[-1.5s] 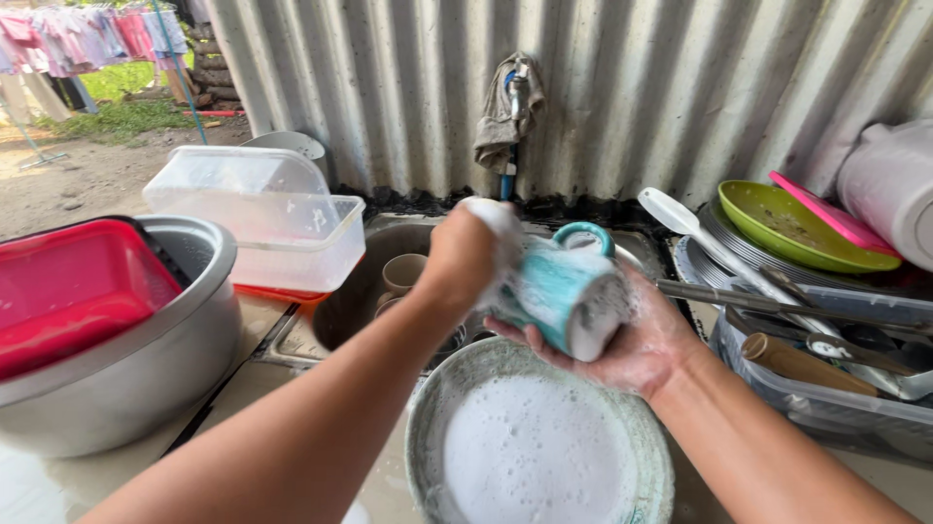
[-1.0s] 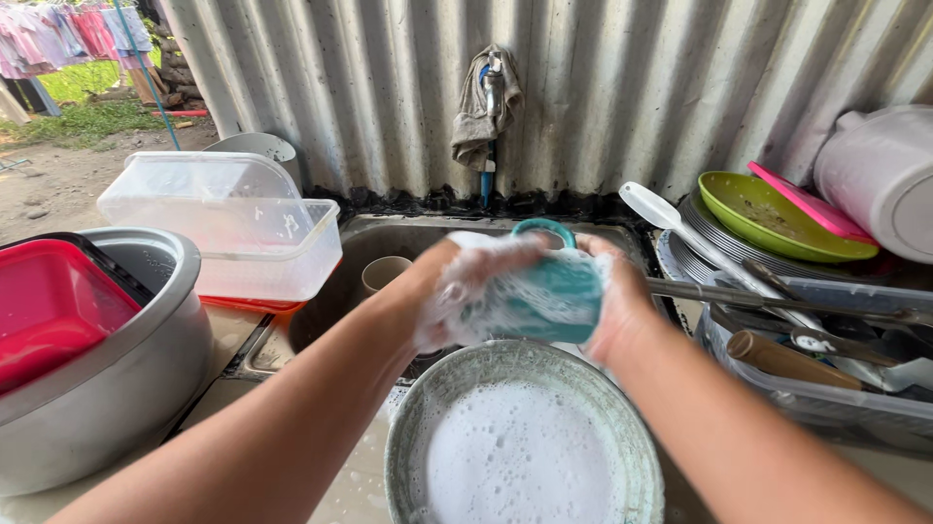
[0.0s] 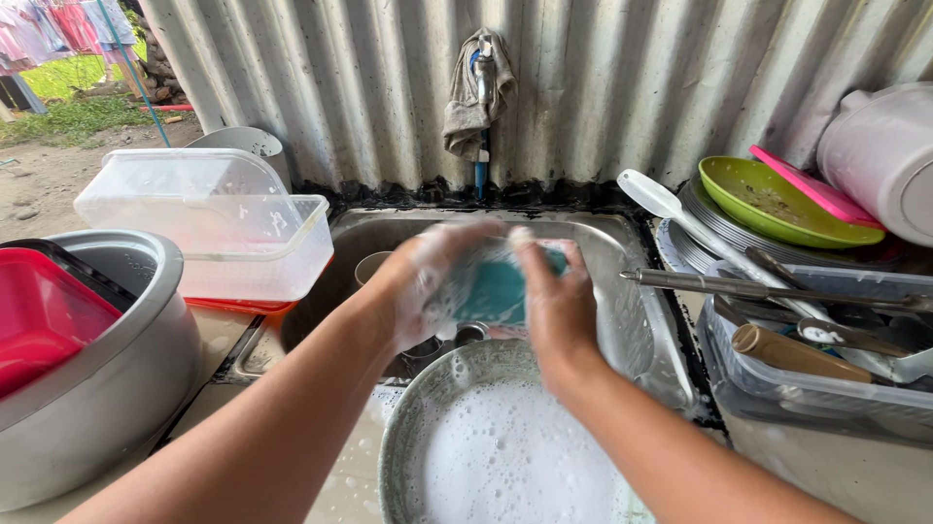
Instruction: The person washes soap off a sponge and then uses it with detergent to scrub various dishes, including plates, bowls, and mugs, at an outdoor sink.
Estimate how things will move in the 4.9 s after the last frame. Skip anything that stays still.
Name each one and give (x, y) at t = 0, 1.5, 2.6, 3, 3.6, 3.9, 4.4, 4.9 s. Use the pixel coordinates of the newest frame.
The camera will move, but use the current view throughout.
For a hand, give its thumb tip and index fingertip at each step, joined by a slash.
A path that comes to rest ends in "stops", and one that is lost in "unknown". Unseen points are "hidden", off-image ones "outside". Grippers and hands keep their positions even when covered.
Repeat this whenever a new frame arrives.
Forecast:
teal mug: (499, 288) (539, 233) (530, 248) (515, 210) (562, 251) (513, 224) (518, 226) (522, 242)
yellow sponge: hidden (467, 195) (493, 147) (451, 208) (490, 260) (472, 226) (450, 181) (498, 147)
left hand: (499, 233)/(514, 257) (478, 166)/(483, 185) (530, 163)/(527, 187) (468, 197)/(478, 220) (578, 212)/(591, 239) (495, 174)/(517, 203) (503, 169)/(506, 195) (540, 151)/(540, 168)
right hand: (522, 233)/(524, 250) (547, 270)/(509, 247) (539, 210)/(523, 226) (553, 180)/(521, 195) (567, 209)/(533, 235) (544, 187)/(541, 186) (538, 181)/(538, 200) (515, 191)/(482, 238)

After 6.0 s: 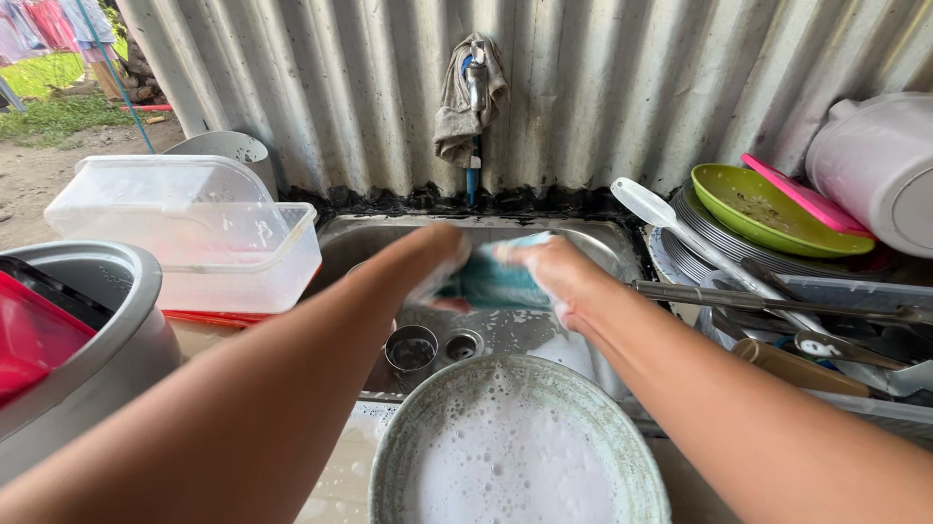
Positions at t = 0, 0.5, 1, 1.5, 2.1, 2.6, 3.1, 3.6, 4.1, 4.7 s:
teal mug: (504, 277) (577, 337) (563, 357) stops
yellow sponge: hidden (530, 385) (522, 480) stops
pink soap wrapper: hidden hidden hidden outside outside outside outside (653, 313) (522, 276) (502, 302)
white soap bar: hidden hidden hidden hidden hidden hidden hidden (632, 305) (570, 278) (583, 270)
left hand: (519, 211)/(524, 211) (611, 456)/(582, 451) (573, 243)/(594, 255) (608, 258)/(598, 259) outside outside outside/(867, 292) (601, 290)/(596, 291) (508, 259)/(527, 270) (463, 274)/(480, 263)
right hand: (504, 256)/(497, 259) (581, 367)/(582, 361) (576, 177)/(501, 224) (810, 329)/(788, 346) outside outside outside (652, 263)/(659, 277) (596, 292)/(565, 282) (578, 221)/(535, 256)

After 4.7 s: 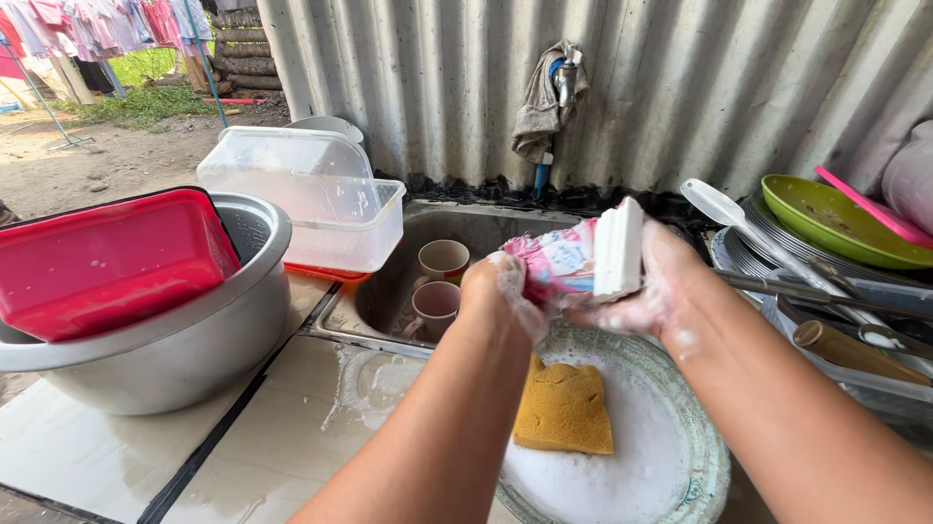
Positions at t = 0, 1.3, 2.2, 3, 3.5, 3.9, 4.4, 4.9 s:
yellow sponge: (563, 408) (563, 408) (563, 408) (533, 210) (542, 193) (537, 184) (541, 201) (576, 311)
pale green speckled bowl: (605, 434) (605, 434) (589, 431) (546, 205) (552, 194) (547, 190) (551, 213) (598, 333)
pink soap wrapper: (554, 265) (314, 356) (366, 378) stops
white soap bar: (618, 250) (577, 267) (627, 416) hidden hidden hidden hidden hidden
left hand: (512, 250)/(528, 240) (301, 331)/(292, 339) (511, 354)/(491, 366) (492, 215)/(496, 228) (500, 201)/(510, 210) (495, 202)/(503, 208) (493, 225)/(505, 233) (521, 324)/(529, 351)
right hand: (616, 208)/(577, 236) (579, 225)/(533, 245) (592, 397)/(589, 372) (560, 66)/(570, 55) (583, 62)/(583, 61) (590, 55)/(594, 57) (546, 62)/(552, 65) (568, 345)/(562, 290)

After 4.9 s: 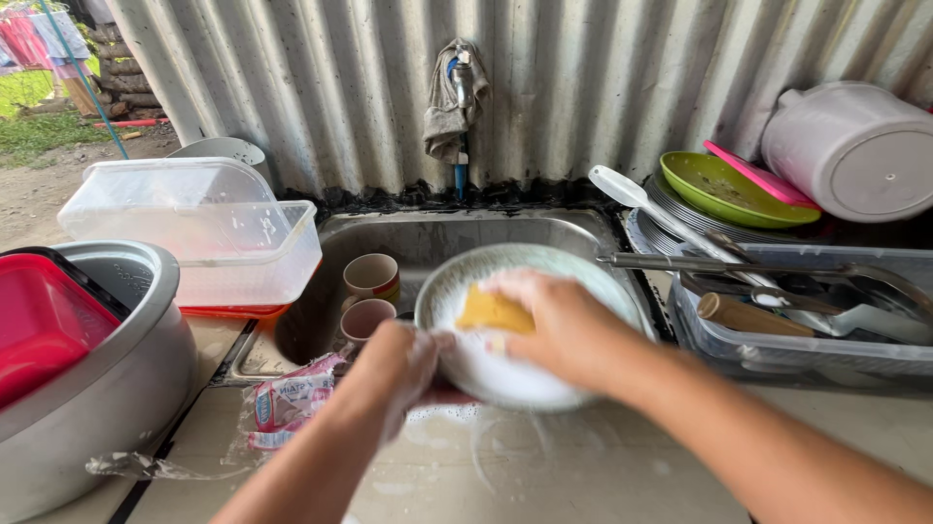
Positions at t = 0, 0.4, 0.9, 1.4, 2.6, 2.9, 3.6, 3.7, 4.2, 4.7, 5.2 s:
yellow sponge: (494, 310) (540, 390) (563, 382) (564, 334) (619, 324) (537, 296) (558, 310) (567, 321) (573, 357) (572, 365) hidden
pale green speckled bowl: (528, 326) (572, 418) (586, 421) stops
left hand: (450, 328)/(463, 353) (483, 403)/(496, 430) (544, 361)/(528, 326) (609, 338)/(548, 316) (623, 313)/(607, 331) (537, 287)/(526, 303) (562, 314)/(566, 326) (549, 327)/(559, 337) (535, 366)/(533, 382) (566, 379)/(547, 377) outside
right hand: (496, 343)/(486, 288) (558, 450)/(533, 340) (576, 435)/(577, 361) (602, 333)/(561, 326) (623, 298)/(581, 309) (604, 327)/(576, 318) (586, 308)/(549, 325) (583, 345)/(556, 350) (817, 241)/(805, 245) outside outside

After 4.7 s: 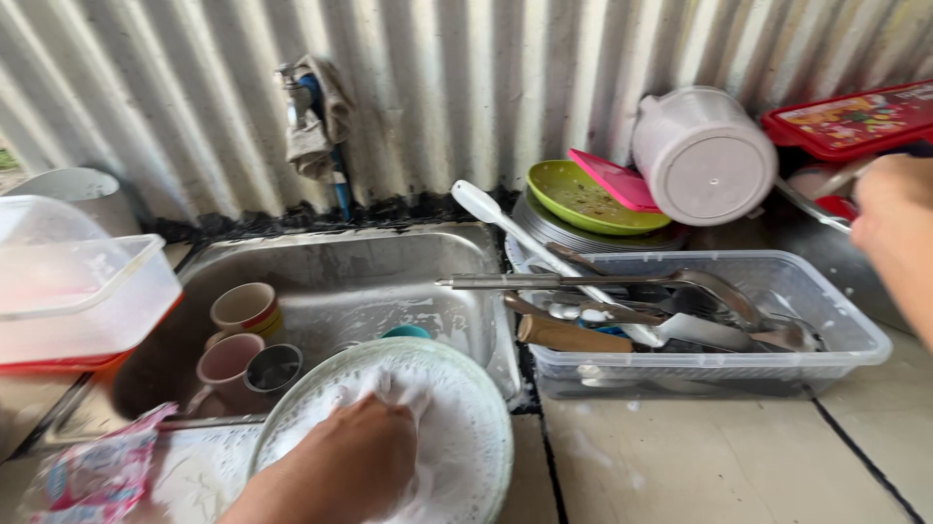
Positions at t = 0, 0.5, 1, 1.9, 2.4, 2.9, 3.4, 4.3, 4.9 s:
yellow sponge: (397, 400) hidden hidden (394, 455) (378, 258) hidden hidden (387, 348) (309, 263)
beige mug with blue and green stripes: (898, 204) (902, 198) outside (617, 241) (464, 329) (403, 313) (378, 317) (435, 289) (416, 274)
left hand: (412, 410)/(396, 409) (858, 177)/(841, 171) (926, 179)/(897, 182) (479, 354)/(477, 317) (407, 266)/(408, 261) (367, 218)/(393, 250) (378, 250)/(404, 276) (449, 304)/(433, 308) (342, 228)/(360, 210)
right hand: (847, 190)/(856, 196) (869, 185)/(883, 198) (836, 153)/(829, 176) (640, 191)/(549, 218) (504, 281)/(455, 277) (453, 269)/(405, 277) (434, 260)/(440, 274) (454, 268)/(438, 299) (472, 267)/(435, 264)

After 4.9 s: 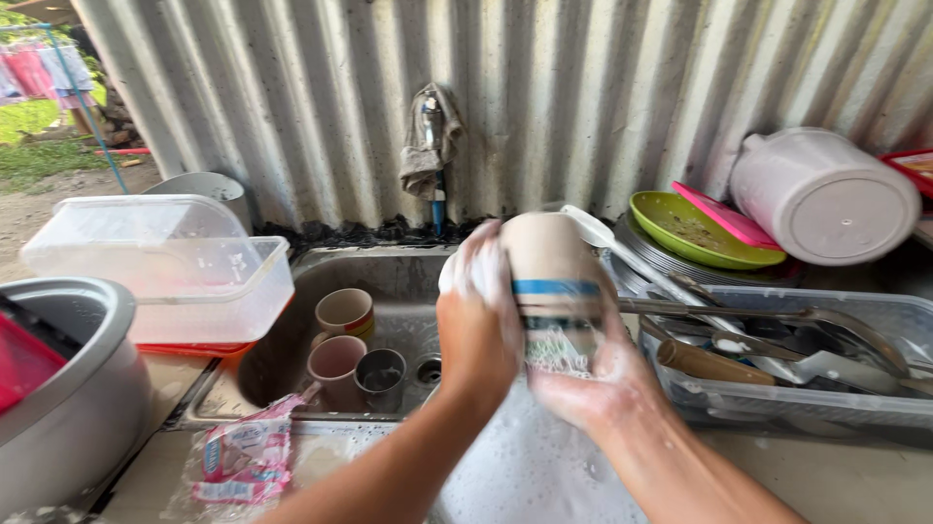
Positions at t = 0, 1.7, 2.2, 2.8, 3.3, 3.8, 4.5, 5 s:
yellow sponge: (488, 274) (573, 446) (541, 433) (544, 456) (523, 446) (765, 523) outside outside
pale green speckled bowl: (539, 466) (539, 466) (539, 466) (539, 466) (533, 477) outside outside outside
beige mug with blue and green stripes: (551, 291) (435, 302) (442, 370) (434, 382) stops
left hand: (510, 245)/(514, 229) (569, 455)/(581, 444) (557, 488)/(567, 472) (533, 426)/(542, 410) (448, 403)/(452, 398) (623, 475)/(616, 473) (849, 469)/(795, 466) outside
right hand: (595, 288)/(554, 284) (448, 328)/(442, 310) (458, 400)/(464, 378) (542, 324)/(537, 324) (607, 465)/(582, 442) (834, 492)/(808, 470) outside outside

